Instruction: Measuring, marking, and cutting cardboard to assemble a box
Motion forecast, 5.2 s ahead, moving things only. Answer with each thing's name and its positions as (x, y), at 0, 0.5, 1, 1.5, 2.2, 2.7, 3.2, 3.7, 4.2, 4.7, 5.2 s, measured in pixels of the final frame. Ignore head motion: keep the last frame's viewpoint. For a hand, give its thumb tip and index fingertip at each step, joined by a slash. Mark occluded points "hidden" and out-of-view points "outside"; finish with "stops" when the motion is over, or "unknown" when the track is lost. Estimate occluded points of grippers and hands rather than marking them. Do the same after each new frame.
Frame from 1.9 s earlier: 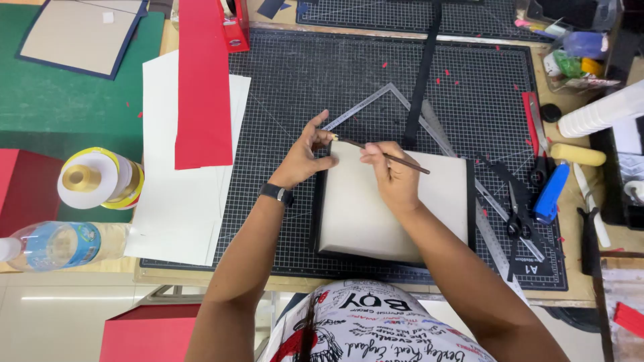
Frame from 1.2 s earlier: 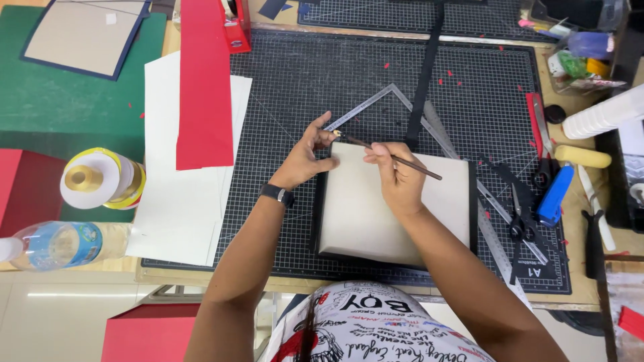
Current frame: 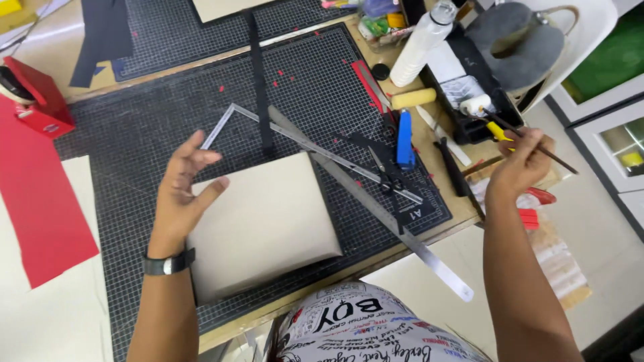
thin brown glue brush: (528, 142) (494, 131) (490, 141) stops
red plastic scraper: (527, 218) (527, 218) (527, 218) (527, 218) (494, 231) (314, 133) (301, 136) (309, 127) (320, 131) (333, 145) (314, 124)
left hand: (223, 180)/(207, 165) (293, 190)/(282, 153) (311, 170)/(303, 149) (310, 170)/(305, 152) (311, 172)/(308, 152) (314, 170)/(284, 132) (312, 168)/(284, 131) (312, 167)/(304, 151) (310, 168)/(295, 143) (314, 166)/(306, 150) (313, 168)/(306, 158)
right hand: (540, 132)/(524, 135) (497, 119)/(491, 138) (414, 163)/(417, 165) (437, 147)/(440, 143) (497, 235)/(502, 218) (316, 136)/(313, 128) (304, 141)/(299, 139) (307, 130)/(296, 119) (307, 154)/(317, 139) (310, 158)/(319, 144) (309, 128)/(300, 117)

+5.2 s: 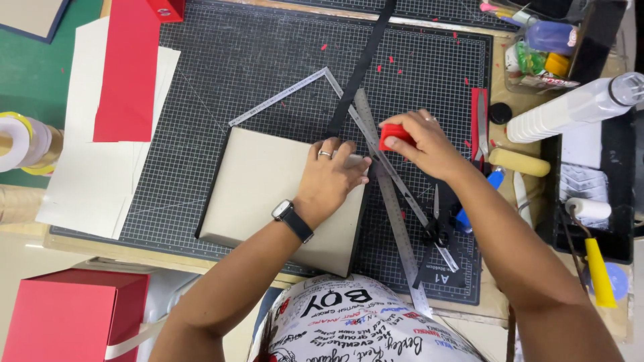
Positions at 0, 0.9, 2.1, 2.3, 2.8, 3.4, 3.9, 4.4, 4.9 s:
red plastic scraper: (393, 137) (371, 148) (234, 121) (235, 122) (339, 81) (381, 158) (388, 165) (370, 231) (400, 269)
grey cardboard box with black edging: (285, 199) (285, 199) (295, 195) (297, 194) (300, 196) (289, 200) stops
left hand: (367, 181)/(365, 166) (361, 181)/(356, 172) (244, 158)/(228, 141) (246, 158)/(227, 145) (251, 162)/(246, 149) (331, 201)/(338, 188) (330, 202)/(339, 190) (334, 212)/(342, 196) (340, 234)/(357, 209)
right hand: (387, 142)/(383, 125) (363, 155)/(355, 143) (237, 108)/(228, 112) (233, 113)/(228, 116) (336, 85)/(337, 75) (379, 163)/(385, 154) (384, 172)/(389, 164) (363, 232)/(365, 221) (398, 272)/(417, 259)

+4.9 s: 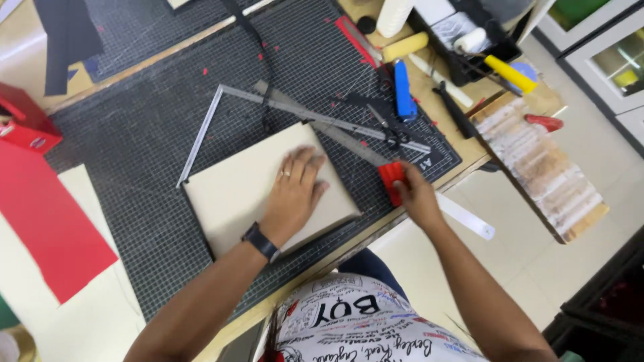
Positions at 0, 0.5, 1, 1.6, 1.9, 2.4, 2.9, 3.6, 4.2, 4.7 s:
thin brown glue brush: (493, 77) (493, 77) (493, 77) (493, 77) (489, 56) outside outside outside (473, 8) (473, 6)
blue cloth: (240, 12) (240, 12) (240, 12) (240, 12) (240, 12) (240, 12) (240, 12) (240, 12) (323, 5) (294, 4)
left hand: (329, 186)/(326, 157) (371, 191)/(369, 170) (367, 144)/(368, 134) (372, 140)/(374, 130) (338, 92)/(349, 91) (253, 77)/(260, 109) (262, 49)/(261, 51) (296, 42)/(282, 18) (333, 38)/(331, 36) (311, 44)/(297, 29)
right hand: (393, 183)/(397, 162) (499, 79)/(512, 64) (499, 67)/(498, 56) (492, 87)/(490, 73) (497, 52)/(477, 53) outside outside outside/(463, 2) (464, 5)/(459, 12) (464, 4)/(458, 10)

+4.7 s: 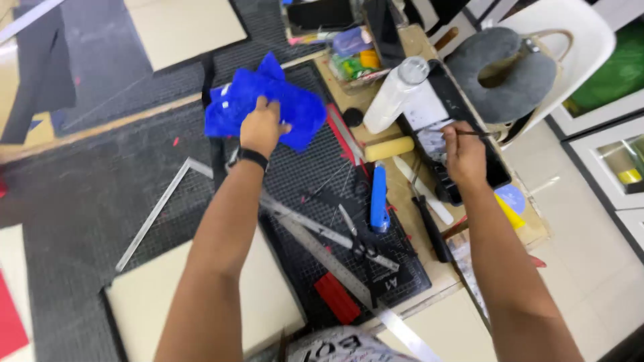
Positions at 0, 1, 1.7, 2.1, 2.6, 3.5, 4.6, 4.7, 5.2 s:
thin brown glue brush: (458, 133) (327, 241) (300, 276) (330, 318) (296, 311) (332, 343) (354, 309) stops
blue cloth: (265, 105) (157, 183) stops
left hand: (288, 130)/(275, 113) (262, 249)/(242, 182) (230, 211)/(249, 184) (237, 197)/(259, 184) (239, 198)/(263, 186) (242, 203)/(264, 189) (238, 208)/(261, 191) stops
right hand: (449, 128)/(443, 129) (317, 235)/(305, 234) (280, 275)/(279, 273) (301, 313)/(299, 308) (267, 304)/(268, 297) (299, 334)/(304, 331) (335, 305)/(332, 316) (340, 301)/(335, 311) (339, 302)/(334, 312)

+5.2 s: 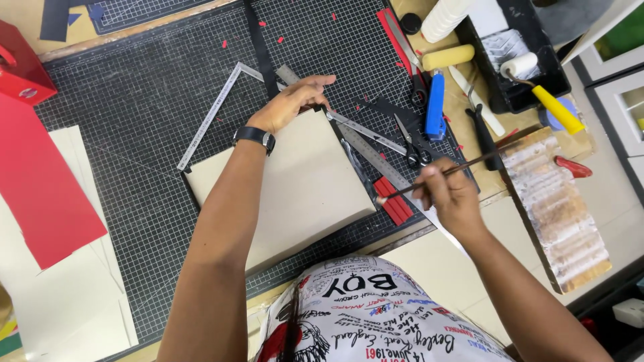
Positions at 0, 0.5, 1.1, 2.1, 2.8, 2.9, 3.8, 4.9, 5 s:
thin brown glue brush: (445, 174) (432, 153) (413, 134) (395, 118) (374, 119) (373, 124) (373, 94) (370, 49) (358, 59)
left hand: (319, 90)/(333, 80) (314, 90)/(331, 81) (315, 89)/(331, 78) (314, 86)/(330, 77) (313, 84)/(331, 78) (313, 84)/(329, 78) (310, 80)/(329, 75) (310, 79)/(320, 67) (308, 76)/(319, 66)
right hand: (428, 168)/(418, 182) (409, 155)/(403, 168) (396, 132)/(390, 146) (372, 128)/(370, 141) (344, 117)/(342, 119) (341, 124)/(343, 126) (350, 90)/(350, 101) (349, 49)/(347, 71) (338, 57)/(340, 78)

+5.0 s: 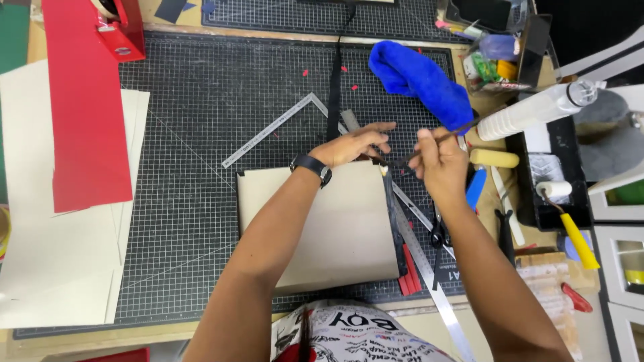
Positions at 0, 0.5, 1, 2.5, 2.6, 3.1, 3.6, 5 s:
thin brown glue brush: (441, 141) (454, 134) (460, 133) (471, 187) (460, 201) (459, 233) (472, 255) (579, 239)
left hand: (385, 135)/(392, 126) (384, 135)/(391, 127) (382, 133)/(392, 124) (380, 134)/(393, 124) (381, 133)/(393, 122) (378, 137)/(393, 126) (378, 134)/(396, 124) (410, 222)/(424, 193)
right hand: (424, 133)/(417, 149) (440, 124)/(428, 140) (442, 124)/(430, 137) (452, 179)/(441, 193) (438, 196)/(433, 211) (444, 226)/(436, 236) (456, 247)/(445, 257) (487, 156)/(487, 147)

